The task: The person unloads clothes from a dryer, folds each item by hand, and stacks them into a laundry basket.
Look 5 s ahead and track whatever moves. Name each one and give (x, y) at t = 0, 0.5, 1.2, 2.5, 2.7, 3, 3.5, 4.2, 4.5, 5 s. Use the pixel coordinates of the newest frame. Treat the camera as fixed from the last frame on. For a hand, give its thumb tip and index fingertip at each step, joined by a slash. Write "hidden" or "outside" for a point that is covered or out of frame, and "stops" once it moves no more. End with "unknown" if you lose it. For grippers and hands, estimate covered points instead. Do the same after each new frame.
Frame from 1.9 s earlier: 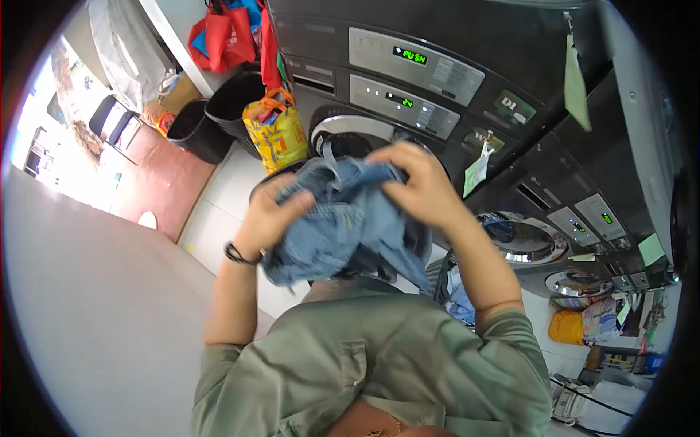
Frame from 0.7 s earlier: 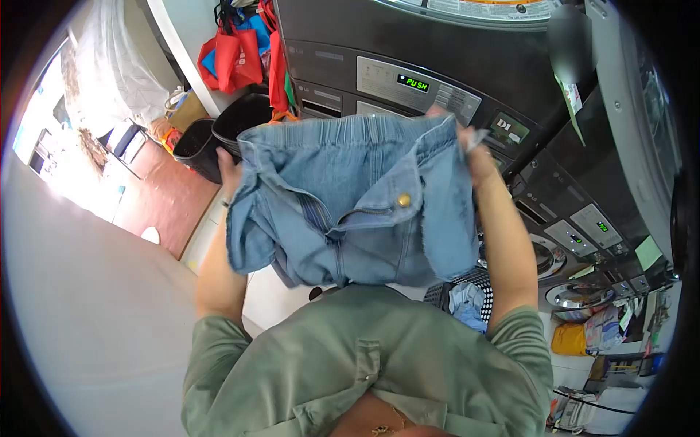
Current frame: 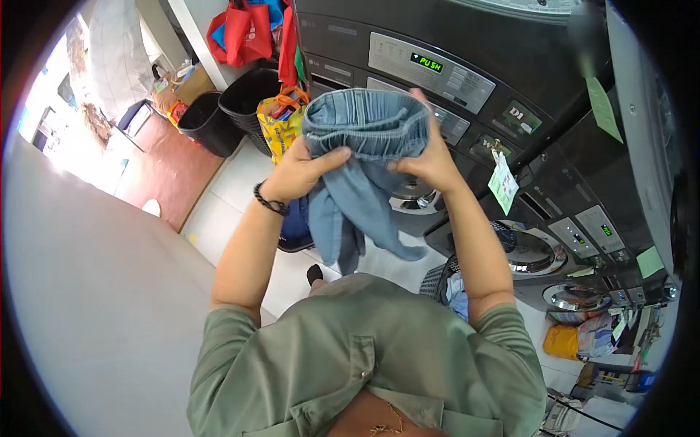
elastic-waist denim pants: (361, 164) (339, 156) (339, 246) (311, 220) stops
ripped blue jeans: hidden hidden hidden hidden outside outside (362, 64) (400, 209) (434, 190) (474, 178)
left hand: (347, 150)/(351, 126) (341, 198)/(346, 158) (273, 211)/(300, 215) (266, 47)/(296, 51) outside (268, 97)/(281, 90) (244, 219)/(252, 200) (355, 176)/(349, 163) (345, 160)/(351, 145) (308, 131)/(314, 98)
right hand: (395, 152)/(413, 103) (384, 99)/(381, 69) (348, 218)/(340, 214) unknown

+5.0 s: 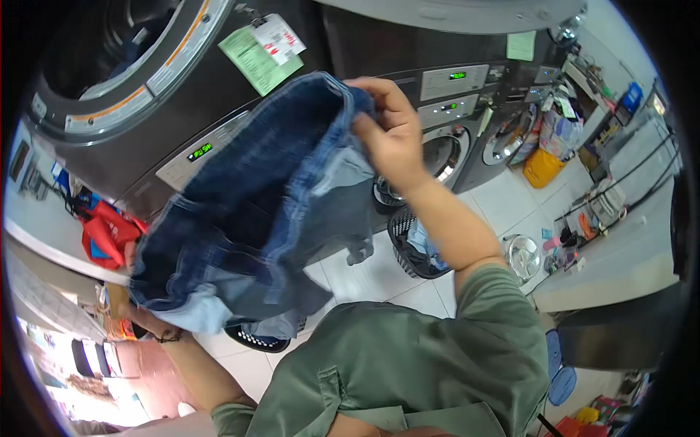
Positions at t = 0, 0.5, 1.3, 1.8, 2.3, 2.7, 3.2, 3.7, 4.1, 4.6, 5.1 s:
ripped blue jeans: (262, 213) (283, 261) (215, 224) (217, 272) (286, 293) (297, 317) (192, 281) (233, 311) stops
left hand: (175, 287)/(161, 263) (150, 257)/(140, 247) (203, 263)/(169, 238) (166, 333)/(164, 307) (219, 321)/(224, 303) (254, 334)/(257, 332) (193, 324)/(197, 309) (214, 340)/(221, 335) (225, 302)/(231, 302) (184, 290)/(193, 284) (144, 342)/(150, 329)
right hand: (338, 127)/(336, 101) (334, 151)/(317, 110) (197, 207)/(178, 173) (176, 282)/(153, 253) (265, 288)/(266, 297) (274, 322)/(274, 320) (162, 289)/(164, 286) (195, 285)/(192, 270) (129, 46)/(121, 20) unknown

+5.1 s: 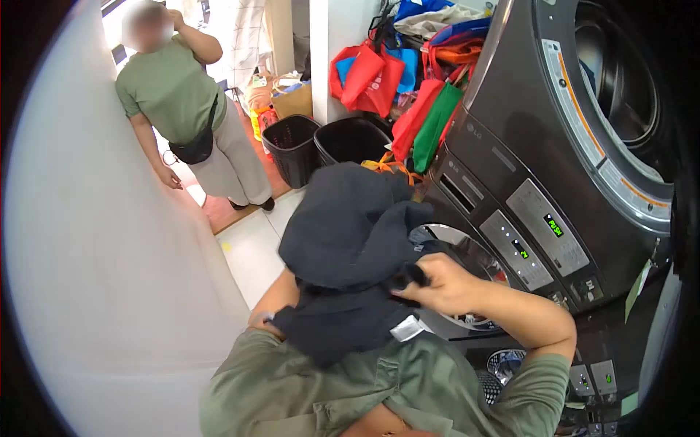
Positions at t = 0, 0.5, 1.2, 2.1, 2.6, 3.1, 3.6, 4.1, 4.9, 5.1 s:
black shorts with gray zippers: (350, 262) (369, 234) (384, 235) (428, 244) (372, 263) (402, 247) (373, 263) (371, 290) (373, 287) (375, 283)
left hand: (361, 219)/(373, 217) (425, 209)/(421, 191) (417, 178)/(423, 171) (358, 230)/(369, 207) (332, 191)/(339, 183) (394, 241)/(390, 227) (376, 209)/(378, 198) (367, 258)/(362, 255) (372, 289)/(370, 274) (382, 297)/(378, 288)
right hand: (396, 295)/(398, 288) (405, 225)/(411, 192) (428, 249)/(444, 194) (524, 171)/(526, 174) (463, 281)/(468, 267) (409, 247)/(402, 238) (401, 235)/(396, 234) (403, 261)/(391, 265) (379, 287)/(372, 269) (408, 215)/(408, 198)

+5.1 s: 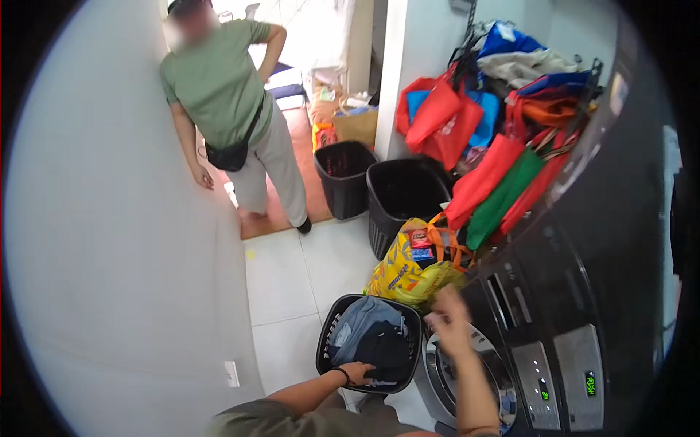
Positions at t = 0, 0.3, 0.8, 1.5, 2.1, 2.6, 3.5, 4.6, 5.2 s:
light blue jeans with tan patch: hidden hidden hidden (672, 190) hidden (539, 377) outside outside outside
left hand: (375, 383)/(377, 369) (393, 389)/(401, 369) unknown

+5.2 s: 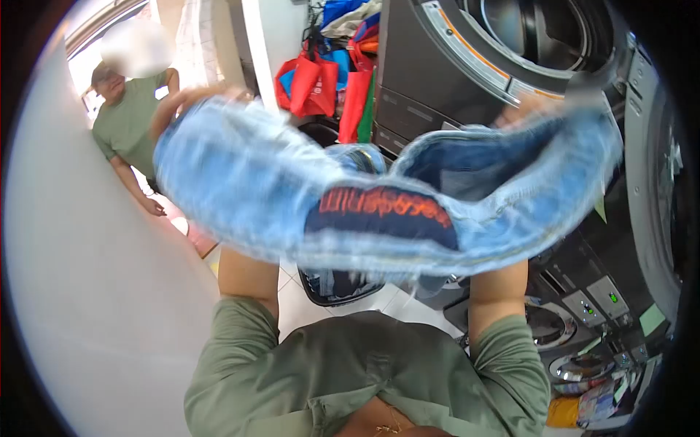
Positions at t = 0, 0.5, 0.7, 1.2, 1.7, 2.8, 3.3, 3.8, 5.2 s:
light blue jeans with tan patch: (377, 208) (374, 165) (368, 165) (384, 275) (352, 302) (350, 244) stops
dark gray shorts: hidden hidden hidden hidden hidden hidden hidden outside (355, 233)
left hand: (278, 103)/(269, 89) (336, 75)/(331, 67) (283, 103)/(304, 83) (362, 241)/(376, 239) (332, 276)/(338, 279) (323, 259)/(324, 269) (333, 235)/(334, 240) (305, 211)/(310, 214) (311, 248)/(307, 233)
right hand: (508, 88)/(511, 69) (383, 167)/(426, 102) (396, 155)/(406, 129) (391, 208)/(396, 181) (366, 297)/(363, 299) (423, 118)/(419, 109) (503, 62)/(505, 64) outside (386, 187)/(396, 187)

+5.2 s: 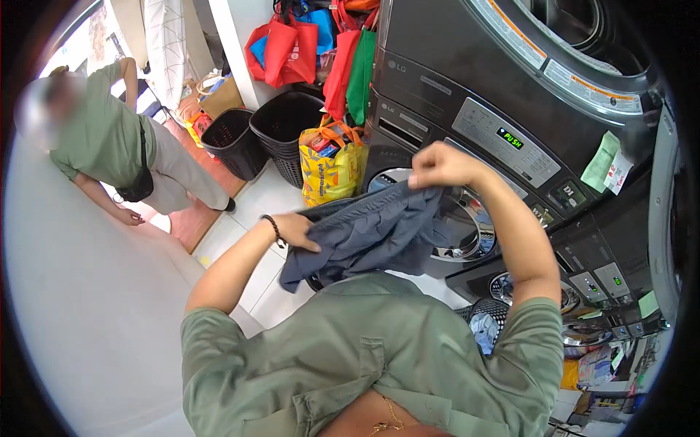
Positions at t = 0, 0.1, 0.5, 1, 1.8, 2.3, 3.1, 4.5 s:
dark gray shorts: (366, 232) (362, 221) (349, 249) (349, 234) (328, 207) (335, 244) (334, 239) hidden
left hand: (318, 255)/(308, 234) (295, 225)/(287, 205) (299, 280)/(290, 274) (326, 210)/(315, 203) (307, 204)/(303, 190) (315, 241)/(304, 226) (363, 251)/(355, 243) (356, 90)/(373, 75)
right hand: (412, 187)/(422, 184) (425, 188)/(431, 178) (415, 257)/(417, 248) (378, 207)/(389, 201) (357, 200)/(353, 184) (352, 231)/(355, 224) (528, 35)/(523, 28) (383, 82)/(363, 49)

